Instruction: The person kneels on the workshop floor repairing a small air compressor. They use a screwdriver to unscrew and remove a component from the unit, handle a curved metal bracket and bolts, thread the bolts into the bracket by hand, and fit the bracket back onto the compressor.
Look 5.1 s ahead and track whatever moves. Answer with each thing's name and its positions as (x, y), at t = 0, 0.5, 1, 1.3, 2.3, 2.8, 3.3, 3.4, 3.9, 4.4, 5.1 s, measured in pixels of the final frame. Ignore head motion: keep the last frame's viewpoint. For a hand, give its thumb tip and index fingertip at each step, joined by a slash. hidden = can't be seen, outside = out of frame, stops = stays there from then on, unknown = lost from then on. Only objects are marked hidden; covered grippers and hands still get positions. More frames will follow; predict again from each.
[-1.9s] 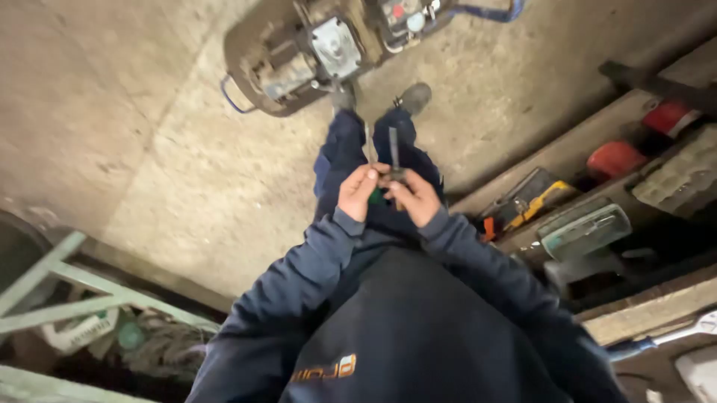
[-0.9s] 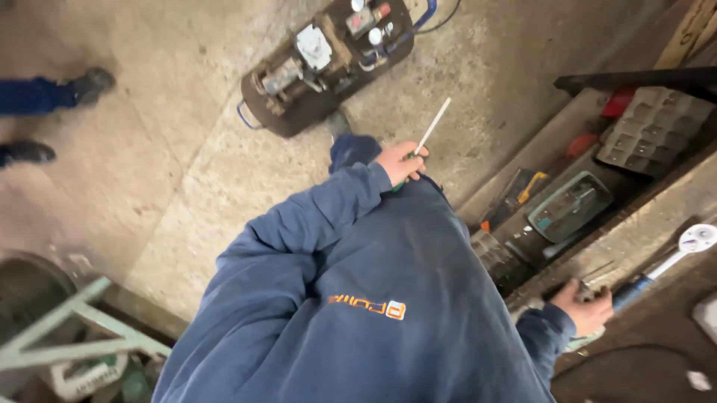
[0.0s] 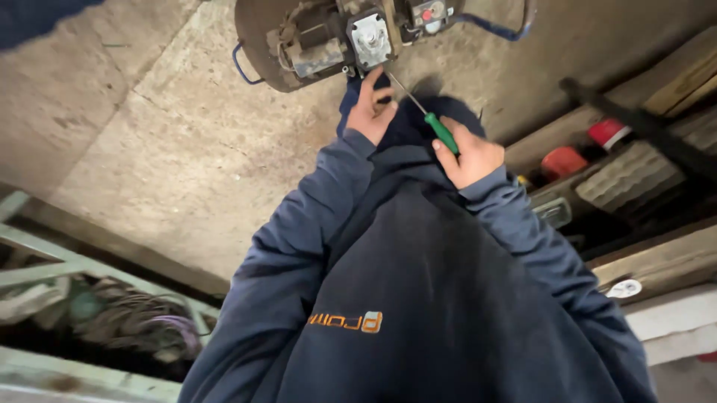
green-handled screwdriver: (428, 116) (407, 94) (405, 89) (401, 90) (417, 76) (378, 87) (349, 115) (342, 120) (338, 116) (341, 108) (348, 83)
left hand: (394, 105)/(378, 69) (405, 100)/(404, 53) (400, 99)/(396, 53) (396, 100)/(390, 55) (402, 107)/(390, 97) (420, 87)/(386, 72) (402, 71)/(348, 70) (402, 70)/(348, 74) (394, 78)/(341, 80) (389, 78)/(340, 85) (357, 76)/(343, 70)
right hand: (435, 142)/(442, 118) (408, 126)/(411, 98) (407, 122)/(409, 91) (404, 122)/(405, 91) (428, 85)/(426, 63) (387, 90)/(382, 67) (359, 120)/(348, 103) (354, 124)/(340, 113) (350, 118)/(335, 108) (345, 113)/(343, 96) (356, 89)/(350, 68)

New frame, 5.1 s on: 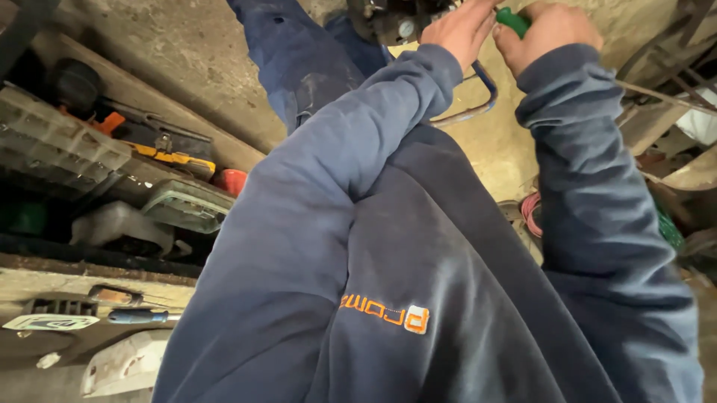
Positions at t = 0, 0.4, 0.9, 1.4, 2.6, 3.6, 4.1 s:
green-handled screwdriver: (501, 15) (500, 14) (500, 13) (499, 1) outside outside outside
right hand: (501, 33)/(527, 25) (529, 28)/(531, 30) (520, 19)/(525, 18) (512, 27)/(532, 8) (506, 41)/outside (519, 33)/outside (530, 37)/(524, 8)

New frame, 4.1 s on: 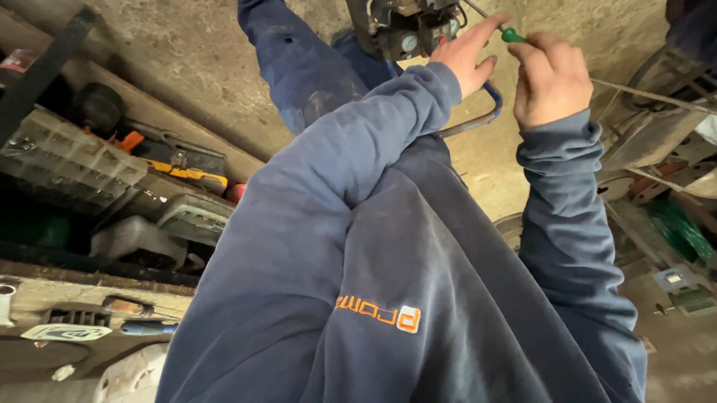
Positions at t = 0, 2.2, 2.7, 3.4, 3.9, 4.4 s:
green-handled screwdriver: (507, 34) (507, 44) (509, 53) outside outside outside
right hand: (522, 69)/(516, 44) (524, 78)/(515, 61) (520, 83)/(520, 65) (502, 18)/outside (489, 17)/outside (487, 15)/outside

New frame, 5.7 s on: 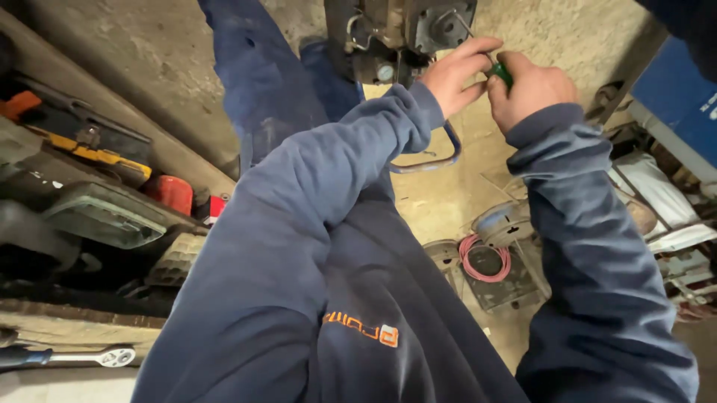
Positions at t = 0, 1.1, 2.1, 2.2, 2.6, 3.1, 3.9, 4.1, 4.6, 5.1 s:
green-handled screwdriver: (492, 66) (499, 66) (517, 59) (517, 59) (521, 61) (544, 68) (529, 80) (536, 82) (522, 78) (532, 80)
left hand: (485, 85)/(486, 71) (489, 79)/(491, 65) (438, 97)/(440, 89) (433, 98)/(436, 93) (438, 94)/(441, 86) (437, 76)/(440, 67) (448, 30)/(446, 17) (447, 34)/(449, 22) (433, 35)/(437, 22) (433, 38)/(439, 20)
right hand: (492, 79)/(501, 57) (506, 86)/(524, 59) (527, 89)/(531, 62) (530, 87)/(537, 56) (525, 95)/(549, 56) (540, 95)/(581, 57) (530, 110)/(541, 85) (525, 100)/(567, 72) (520, 114)/(530, 79) (531, 102)/(564, 71)

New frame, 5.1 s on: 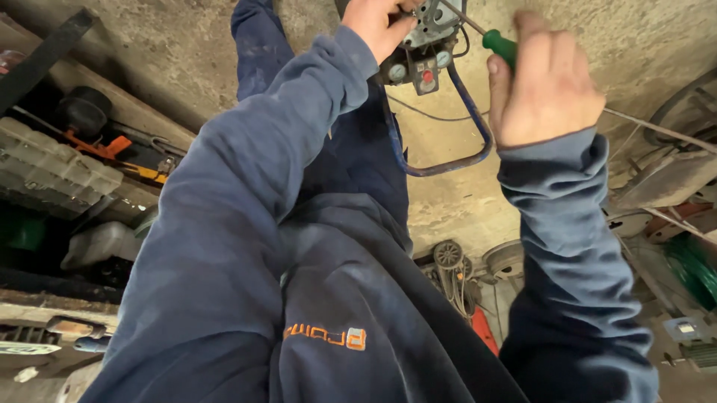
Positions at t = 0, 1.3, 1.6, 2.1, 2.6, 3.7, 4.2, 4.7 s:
green-handled screwdriver: (490, 38) (487, 56) (512, 73) (515, 113) (467, 53) (459, 50) (462, 31) (494, 57)
left hand: (414, 22)/(415, 1) (412, 28)/(415, 18) (420, 39)/(425, 19) (439, 14)/(440, 5) (394, 29)/(398, 18) (394, 41)/(398, 31) (388, 42)/(394, 32) (411, 71)/(417, 63)
right hand: (498, 64)/(524, 18) (483, 88)/(491, 90) (510, 101)/(518, 95) (506, 100)/(515, 99) (454, 22)/(476, 25) (443, 34)/(469, 27) (452, 22)/(464, 29) (483, 45)/(493, 36)

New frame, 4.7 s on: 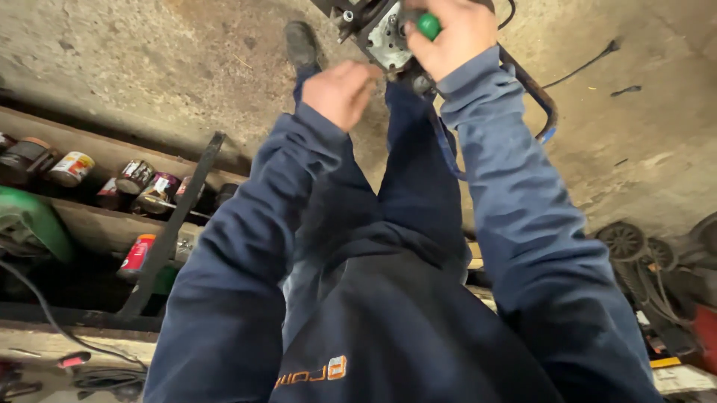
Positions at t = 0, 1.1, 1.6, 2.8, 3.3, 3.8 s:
green-handled screwdriver: (429, 26) (413, 40) (466, 17) (437, 115) (451, 109) (448, 116)
small metal screw: hidden hidden hidden (423, 92) (416, 97) (416, 106)
left hand: (367, 83)/(368, 74) (408, 101)/(423, 93) (403, 105)/(414, 97) (410, 98)/(412, 91) (406, 100)/(408, 93) (403, 102)/(404, 94)
right hand: (410, 24)/(415, 9) (399, 42)/(396, 28) (430, 17)/(436, 9) (438, 92)/(425, 86) (422, 107)/(419, 94) (414, 111)/(423, 100)

